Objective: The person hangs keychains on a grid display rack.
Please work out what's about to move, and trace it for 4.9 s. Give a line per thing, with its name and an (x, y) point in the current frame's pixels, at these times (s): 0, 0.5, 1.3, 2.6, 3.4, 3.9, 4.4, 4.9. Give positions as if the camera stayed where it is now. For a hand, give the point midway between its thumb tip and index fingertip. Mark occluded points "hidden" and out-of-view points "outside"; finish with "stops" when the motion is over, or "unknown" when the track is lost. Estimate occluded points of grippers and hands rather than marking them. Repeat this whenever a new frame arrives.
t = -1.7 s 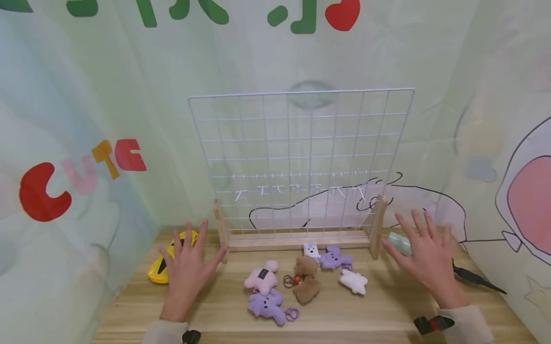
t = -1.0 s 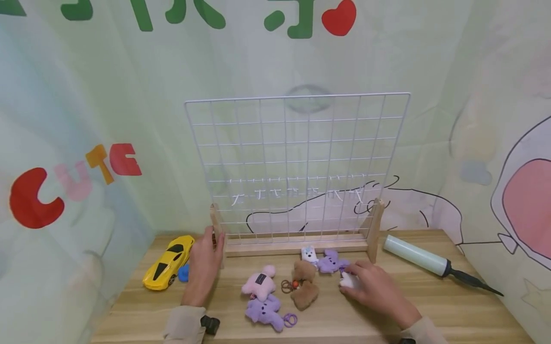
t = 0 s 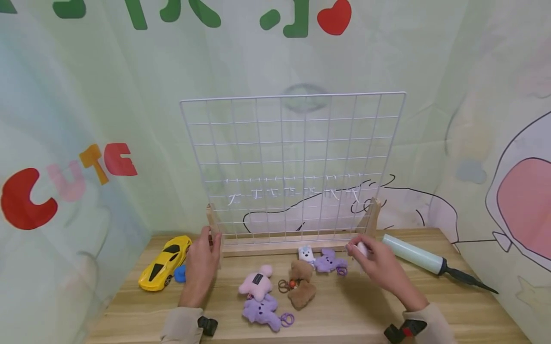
white plush keychain: (362, 249) (365, 229) (360, 225) (352, 218) (350, 213) stops
small purple plush keychain: (327, 261) (327, 261) (327, 261) (327, 261) (329, 262) (330, 263) (331, 257) (344, 266)
right hand: (337, 246) (353, 214) (357, 210) (343, 216) (329, 264) (333, 272) (333, 253) (337, 241)

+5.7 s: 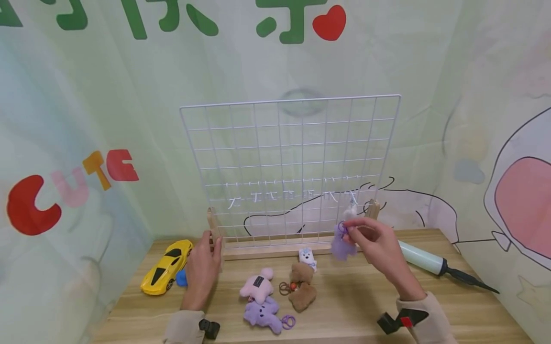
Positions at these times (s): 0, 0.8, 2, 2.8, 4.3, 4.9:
small purple plush keychain: (343, 246) (338, 233) (330, 217) stops
right hand: (334, 227) (332, 212) (329, 208) (312, 248) (301, 250) (302, 238)

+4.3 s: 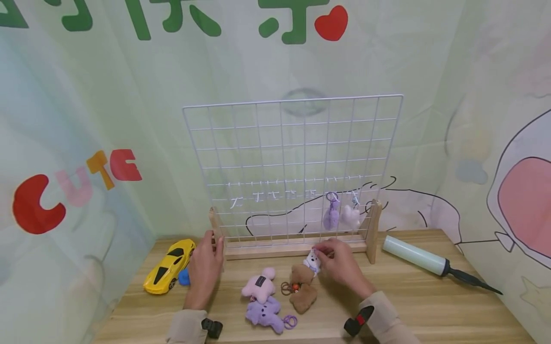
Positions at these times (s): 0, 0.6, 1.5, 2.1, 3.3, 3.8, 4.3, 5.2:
white dog plush keychain: (312, 262) (315, 254) (308, 238) (305, 221) (312, 211) stops
brown plush keychain with orange bead: (303, 298) (303, 298) (303, 298) (303, 298) (303, 298) (303, 298) (297, 302) (317, 292)
right hand: (303, 250) (304, 238) (303, 220) (305, 204) (307, 206) (301, 252) (287, 293) (294, 299)

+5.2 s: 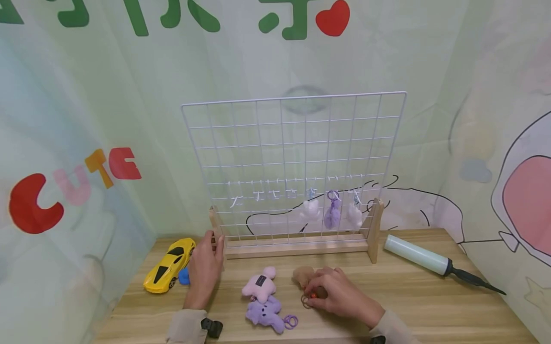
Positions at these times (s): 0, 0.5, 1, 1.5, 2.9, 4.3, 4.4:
brown plush keychain with orange bead: (318, 292) (323, 285) (322, 279) (321, 261) (292, 225) (290, 214) (290, 214)
right hand: (295, 299) (302, 292) (310, 262) (308, 242) (282, 202) (330, 219) (336, 219)

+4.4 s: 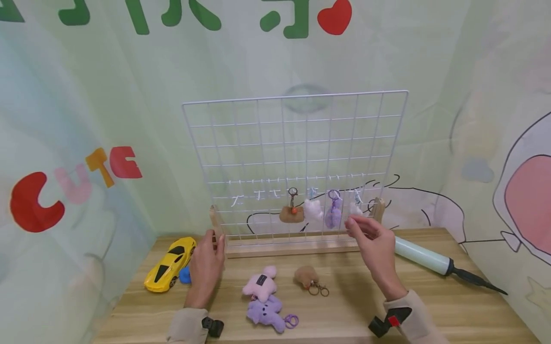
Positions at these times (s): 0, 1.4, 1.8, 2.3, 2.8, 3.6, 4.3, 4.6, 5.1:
pink plush keychain: (260, 284) (260, 284) (260, 284) (260, 284) (261, 284) (270, 286) (272, 282) stops
left hand: (212, 235) (213, 235) (212, 235) (220, 240) (244, 287) (250, 289) (252, 281) (255, 281) (251, 271)
right hand: (337, 219) (362, 231) stops

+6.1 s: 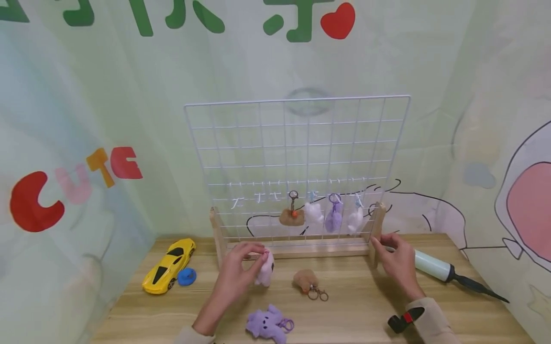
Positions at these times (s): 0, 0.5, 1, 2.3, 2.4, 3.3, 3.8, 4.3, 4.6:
pink plush keychain: (265, 269) (273, 248) (280, 235) (288, 223) (286, 220) (275, 218) stops
left hand: (258, 253) (261, 232) (264, 217) (268, 204) (265, 205) (285, 260) (309, 301) (295, 306) (289, 305)

